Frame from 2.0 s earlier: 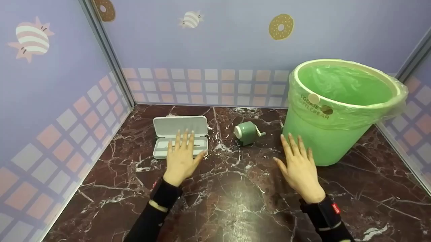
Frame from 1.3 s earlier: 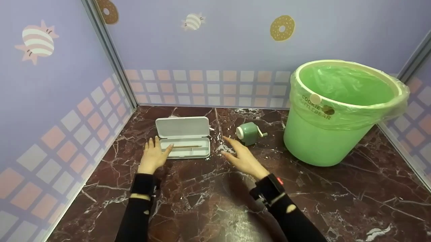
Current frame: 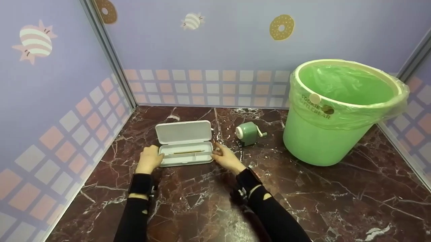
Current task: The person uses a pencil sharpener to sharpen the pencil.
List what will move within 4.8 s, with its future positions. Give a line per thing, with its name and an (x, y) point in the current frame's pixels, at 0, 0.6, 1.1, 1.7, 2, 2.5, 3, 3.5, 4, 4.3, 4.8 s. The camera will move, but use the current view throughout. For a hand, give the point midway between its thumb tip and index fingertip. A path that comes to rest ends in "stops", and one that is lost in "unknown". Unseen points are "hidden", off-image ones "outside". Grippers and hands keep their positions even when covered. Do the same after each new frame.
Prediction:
white hinged pencil case: (185, 143) (192, 157) (196, 166) (199, 169) stops
yellow wooden pencil: (186, 152) (186, 152) (186, 152) (186, 152) (186, 152) (186, 152) (203, 178) (202, 179) (201, 177) (202, 175) (206, 176)
left hand: (159, 152) (163, 163) (162, 170) (166, 173) (165, 168) (196, 172) stops
right hand: (212, 147) (218, 159) (218, 175) (224, 187) (225, 187) (224, 176) (232, 169) (243, 144) (241, 131) (241, 128) (241, 127)

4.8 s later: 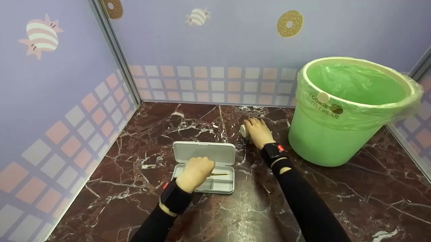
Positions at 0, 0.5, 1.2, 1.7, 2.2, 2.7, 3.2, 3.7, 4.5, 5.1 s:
yellow wooden pencil: (210, 174) (210, 173) (211, 170) (219, 167) (232, 167) (244, 168) (250, 169) stops
green hand-crank pencil sharpener: (252, 132) (253, 134) (259, 149) (268, 169) (271, 173) stops
left hand: (203, 170) (203, 169) (205, 165) (210, 162) (222, 161) (235, 161) (242, 166) (243, 166) (251, 165) (252, 166)
right hand: (246, 125) (248, 129) (256, 145) (265, 166) (265, 171) stops

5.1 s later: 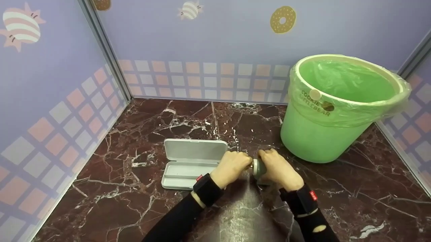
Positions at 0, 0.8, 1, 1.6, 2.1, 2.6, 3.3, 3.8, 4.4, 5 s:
yellow wooden pencil: (245, 165) (239, 165) (240, 166) (240, 166) (238, 169) stops
left hand: (244, 163) (269, 165) (268, 168) (267, 171) (263, 174) stops
right hand: (259, 166) (280, 168) (282, 168) (279, 179) (277, 184) (279, 180) (277, 164) (274, 164) (277, 180) (278, 184)

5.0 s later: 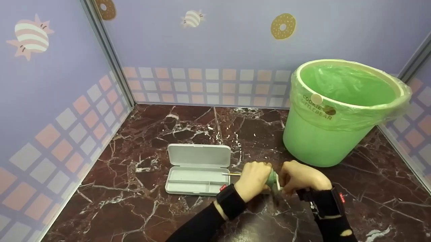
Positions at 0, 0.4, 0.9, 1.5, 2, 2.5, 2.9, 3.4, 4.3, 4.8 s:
right hand: (282, 188) (280, 178) (279, 165) (277, 167) (279, 176) (279, 187) (282, 189) (285, 182) (278, 165) (278, 174)

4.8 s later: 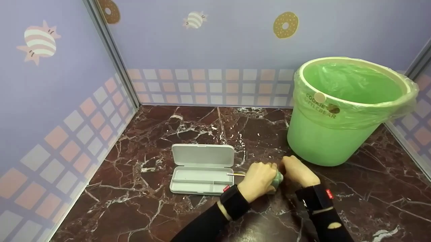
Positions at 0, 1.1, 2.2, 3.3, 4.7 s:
right hand: (282, 174) (287, 188) (283, 167) (276, 171) (288, 190)

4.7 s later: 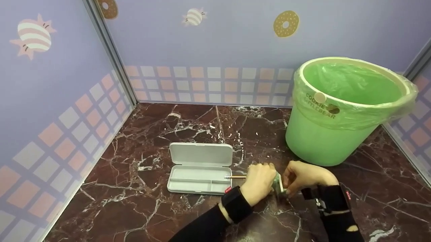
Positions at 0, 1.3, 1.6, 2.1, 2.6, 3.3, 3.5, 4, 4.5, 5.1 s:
right hand: (287, 190) (278, 162) (277, 164) (278, 167) (280, 184) (285, 186) (285, 181) (283, 172) (280, 166) (277, 167)

